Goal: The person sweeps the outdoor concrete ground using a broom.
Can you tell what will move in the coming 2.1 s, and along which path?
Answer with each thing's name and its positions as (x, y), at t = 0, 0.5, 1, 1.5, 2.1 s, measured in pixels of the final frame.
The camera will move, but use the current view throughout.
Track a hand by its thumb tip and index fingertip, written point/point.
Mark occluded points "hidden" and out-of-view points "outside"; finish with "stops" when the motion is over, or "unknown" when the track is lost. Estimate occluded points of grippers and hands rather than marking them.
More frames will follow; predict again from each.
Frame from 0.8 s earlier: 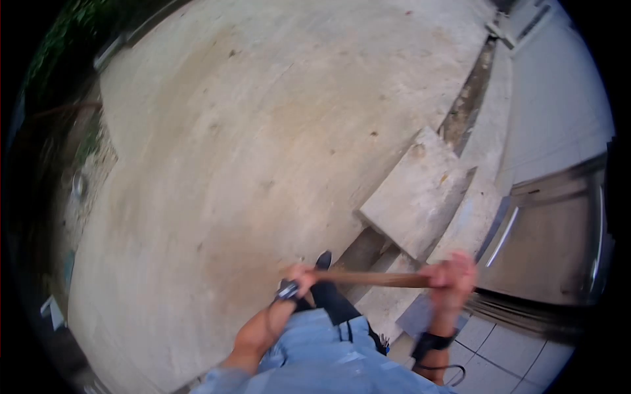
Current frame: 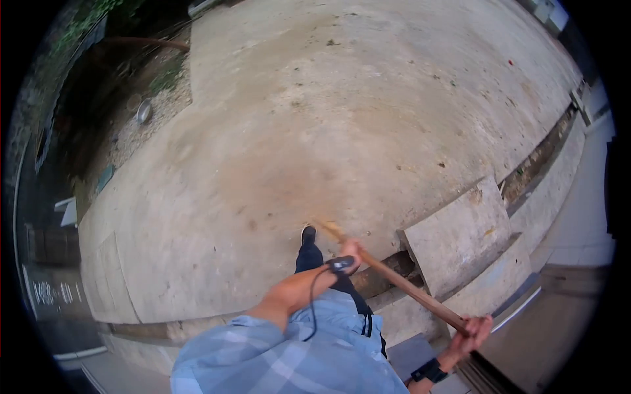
wooden-handled straw broom: (365, 256) (231, 233) (332, 143) (290, 165) (260, 163)
left hand: (358, 239)/(356, 242) (232, 235)/(232, 237) (362, 166)/(363, 168) (296, 170)/(295, 171) (263, 180)/(263, 182)
right hand: (488, 322)/(486, 317) (277, 194)/(272, 194) (395, 237)/(393, 232) (411, 195)/(407, 191) (305, 116)/(302, 118)

